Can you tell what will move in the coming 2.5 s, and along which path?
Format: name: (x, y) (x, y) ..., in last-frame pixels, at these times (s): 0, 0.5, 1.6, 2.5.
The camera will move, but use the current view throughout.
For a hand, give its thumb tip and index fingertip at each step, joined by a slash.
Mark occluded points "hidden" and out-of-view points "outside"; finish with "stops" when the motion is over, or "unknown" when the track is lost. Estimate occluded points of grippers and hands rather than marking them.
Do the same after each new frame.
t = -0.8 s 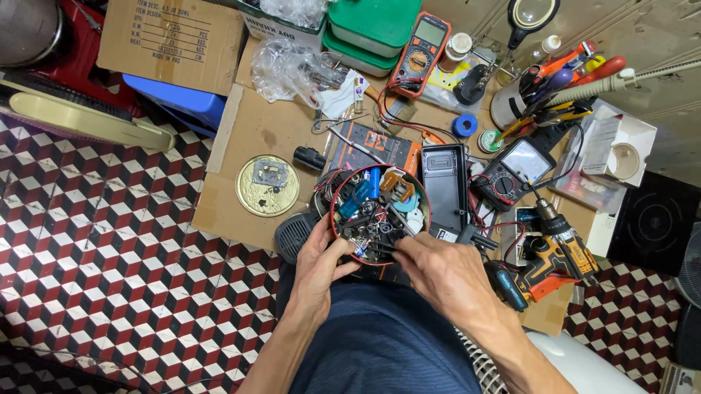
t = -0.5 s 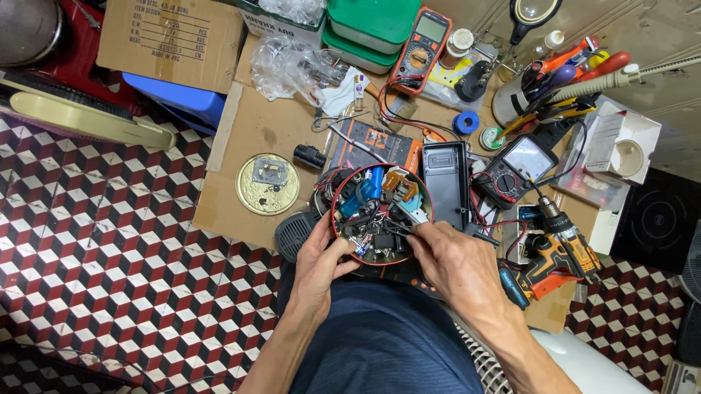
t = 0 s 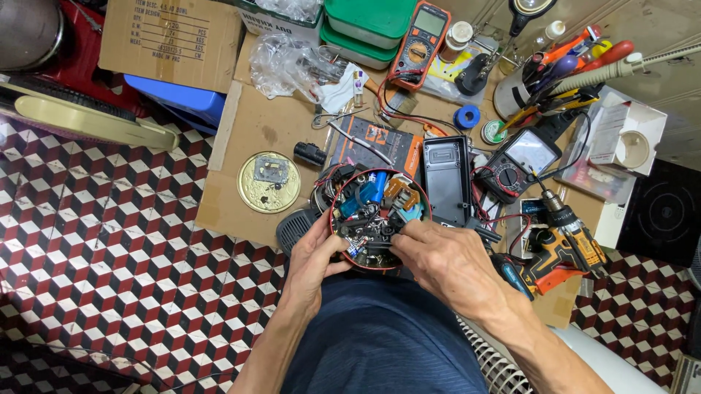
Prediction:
right hand: (402, 261)/(398, 245) (399, 264)/(392, 255) (406, 263)/(398, 249) (421, 246)/(421, 236)

